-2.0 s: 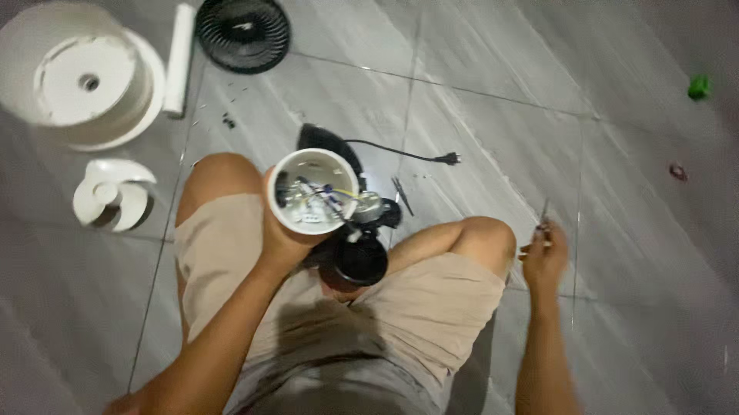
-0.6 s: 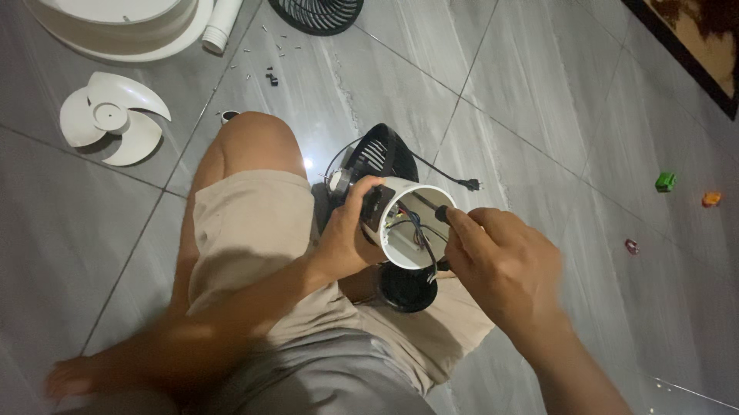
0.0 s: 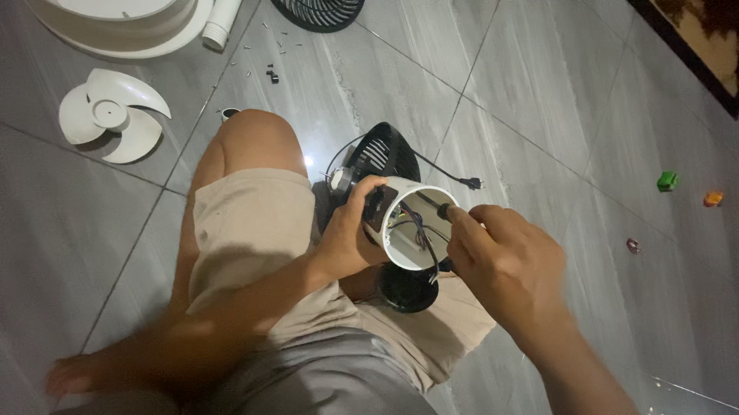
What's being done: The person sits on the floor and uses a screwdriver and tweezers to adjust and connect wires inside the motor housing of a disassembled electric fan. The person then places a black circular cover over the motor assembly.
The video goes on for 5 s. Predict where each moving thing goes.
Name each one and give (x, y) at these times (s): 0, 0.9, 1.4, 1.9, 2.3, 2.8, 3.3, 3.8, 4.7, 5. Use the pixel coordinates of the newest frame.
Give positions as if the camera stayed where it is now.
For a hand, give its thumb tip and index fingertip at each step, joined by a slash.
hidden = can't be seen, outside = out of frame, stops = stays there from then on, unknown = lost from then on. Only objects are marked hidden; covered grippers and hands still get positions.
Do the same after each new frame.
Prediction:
black-handled screwdriver: (446, 212) (482, 205) (610, 225) (574, 233) (558, 237) (511, 224) (526, 226) (546, 227) (531, 219) (552, 224)
right hand: (455, 230)/(452, 212) (445, 223)/(477, 223) (463, 232)/(473, 208) (469, 241)/(474, 228) (444, 224)/(487, 235) (429, 226)/(477, 243) (450, 236)/(471, 230) (456, 228)/(475, 219) (443, 226)/(471, 226) (441, 226)/(469, 229)

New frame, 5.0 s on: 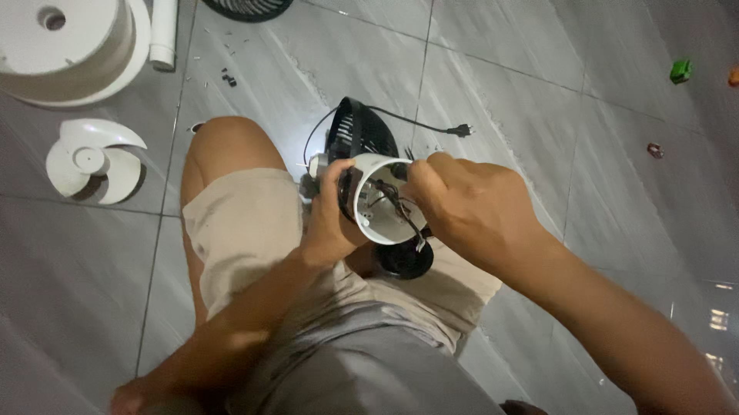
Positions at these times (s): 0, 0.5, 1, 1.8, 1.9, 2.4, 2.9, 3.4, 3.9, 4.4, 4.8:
fan motor assembly with white housing and black grille: (376, 191) (370, 195) (346, 192) (343, 196) (343, 194) (349, 201) (350, 208) (362, 208) (367, 208) (369, 203) (375, 201)
black-handled screwdriver: (401, 172) (586, 182) (449, 180) (418, 199) (418, 199) (418, 199) (418, 199) (418, 199) (418, 199) hidden hidden
black tweezers: hidden (425, 167) (425, 167) (414, 162) (417, 164) (459, 155) (449, 154) (445, 154) (454, 156) (466, 158) (486, 200)
small silver screw: hidden hidden hidden hidden hidden hidden hidden hidden hidden (433, 150) (439, 185)
left hand: (388, 226)/(350, 162) (377, 228)/(337, 162) (360, 227)/(317, 160) (359, 229)/(318, 164) (359, 231)/(320, 164) (356, 228)/(317, 167) (351, 221)/(318, 174) (364, 226)/(332, 174) (369, 225)/(339, 174) (365, 222)/(333, 169) (381, 240)/(338, 168)
right hand: (402, 194)/(429, 190) (537, 195)/(534, 184) (422, 183)/(427, 182) (413, 171)/(412, 168) (414, 171)/(413, 169) (458, 165)/(458, 166) (447, 161)/(447, 163) (445, 161)/(445, 163) (442, 160)/(442, 162) (464, 173)/(463, 166) (475, 211)/(473, 201)

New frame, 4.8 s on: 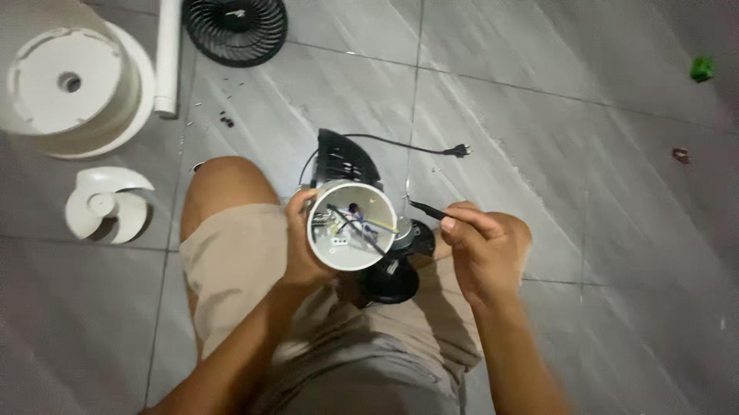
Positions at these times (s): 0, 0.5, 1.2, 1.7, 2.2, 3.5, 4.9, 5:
fan motor assembly with white housing and black grille: (352, 219) (349, 212) (350, 207) (348, 205) (351, 206) (348, 205) (326, 218) (320, 218)
black tweezers: (433, 212) (379, 221) (366, 210) (366, 209) (367, 206) (361, 197) (418, 192) (411, 191)
left hand: (362, 256)/(312, 191) (365, 237)/(309, 190) (374, 233)/(315, 193) (374, 233)/(314, 191) (375, 232)/(318, 192) (377, 235)/(318, 191) (355, 263)/(316, 206) (354, 264)/(316, 207)
right hand: (446, 222)/(444, 212) (376, 224)/(380, 216) (366, 215)/(368, 206) (363, 213)/(365, 201) (364, 218)/(370, 203) (363, 207)/(372, 204) (420, 195)/(419, 193) (420, 198)/(417, 198)

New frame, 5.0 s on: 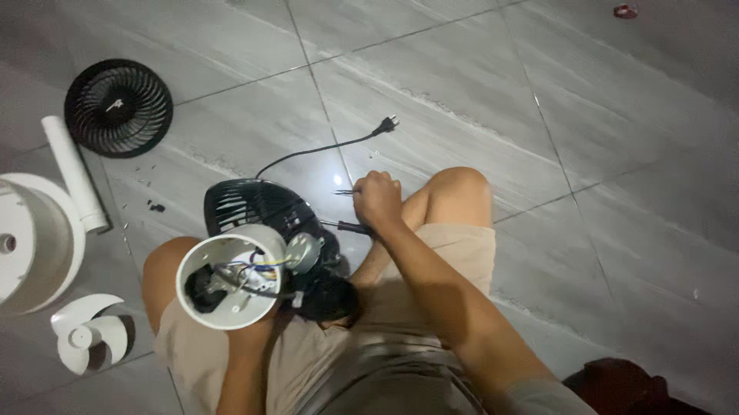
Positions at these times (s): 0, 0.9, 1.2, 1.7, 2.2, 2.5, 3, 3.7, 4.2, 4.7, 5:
fan motor assembly with white housing and black grille: (242, 267) (263, 259) (258, 264) (253, 259) (257, 255) (257, 255) (261, 255) (257, 261) stops
black-handled screwdriver: (351, 227) (356, 176) (288, 245) (210, 289) (205, 282) (205, 280) (195, 286) (192, 278) (169, 294) (172, 291) (154, 306)
left hand: (299, 295)/(232, 259) (294, 279)/(217, 254) (287, 289)/(214, 256) (285, 287)/(207, 254) (290, 281)/(211, 253) (291, 284)/(209, 253) (291, 281)/(216, 249) (295, 286)/(214, 255) stops
right hand: (359, 194)/(358, 195) (364, 183)/(358, 171) (310, 254)/(304, 226) (240, 287)/(225, 279) (236, 282)/(223, 272) (237, 282)/(223, 270) (227, 284)/(212, 277) (231, 277)/(215, 255) (209, 286)/(202, 277) (204, 292)/(221, 281) (189, 310)/(188, 283)

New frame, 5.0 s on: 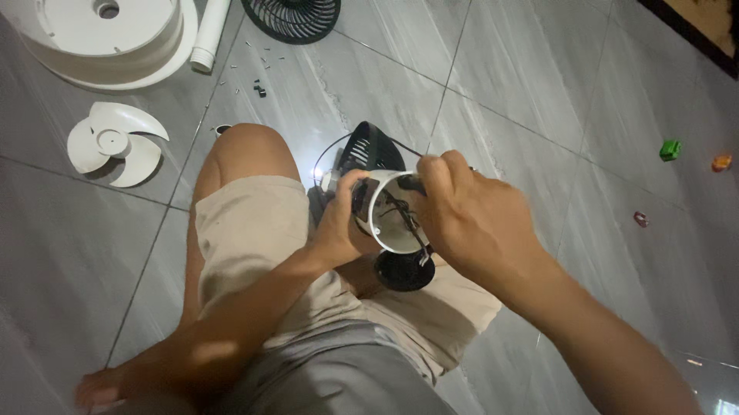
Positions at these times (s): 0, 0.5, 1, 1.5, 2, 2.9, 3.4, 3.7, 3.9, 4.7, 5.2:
black-handled screwdriver: (410, 182) (411, 182) (418, 179) (427, 183) (430, 183) (429, 183) (444, 186) (442, 185) (444, 188) (450, 196) (548, 194)
right hand: (412, 202)/(432, 183) (426, 202)/(429, 188) (411, 207)/(426, 182) (408, 202)/(447, 201) (420, 205)/(458, 202) (433, 222)/(427, 185) (415, 199)/(449, 195) (426, 205)/(433, 191) (411, 201)/(439, 199) (418, 211)/(433, 201) (542, 200)/(527, 198)

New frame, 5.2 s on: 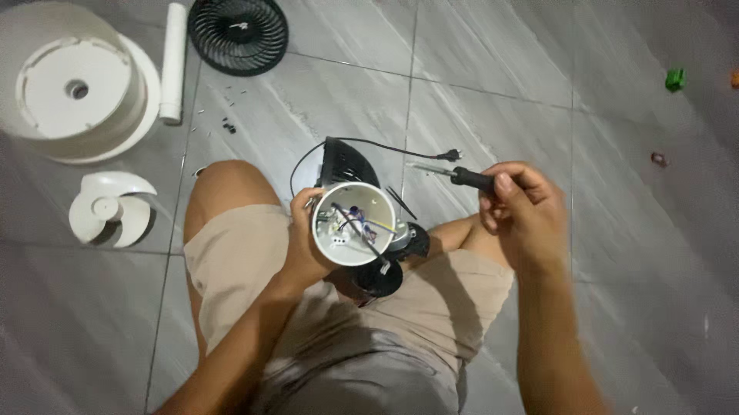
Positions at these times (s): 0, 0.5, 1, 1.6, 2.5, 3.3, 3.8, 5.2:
fan motor assembly with white housing and black grille: (353, 217) (331, 220) (324, 218) (321, 218) (327, 223) (328, 223) (326, 224) (337, 224)
black-handled screwdriver: (468, 178) (468, 192) (399, 203) (391, 215) stops
black tweezers: (401, 202) (401, 202) (401, 202) (392, 196) (436, 179) (431, 178) (430, 179) (435, 201)
small silver screw: hidden hidden hidden (420, 179) (420, 179) (420, 179) (420, 179) (406, 188)
left hand: (364, 250)/(318, 190) (348, 252)/(307, 197) (346, 256)/(305, 200) (345, 259)/(306, 203) (343, 256)/(300, 202) (347, 261)/(304, 202) (344, 251)/(301, 202) (345, 254)/(305, 196)
right hand: (500, 177)/(487, 178) (442, 215)/(433, 206) (389, 221)/(390, 217) (395, 202)/(394, 201) (439, 191)/(438, 191) (432, 190)/(432, 189) (429, 189)/(430, 189) (429, 213)/(430, 208)

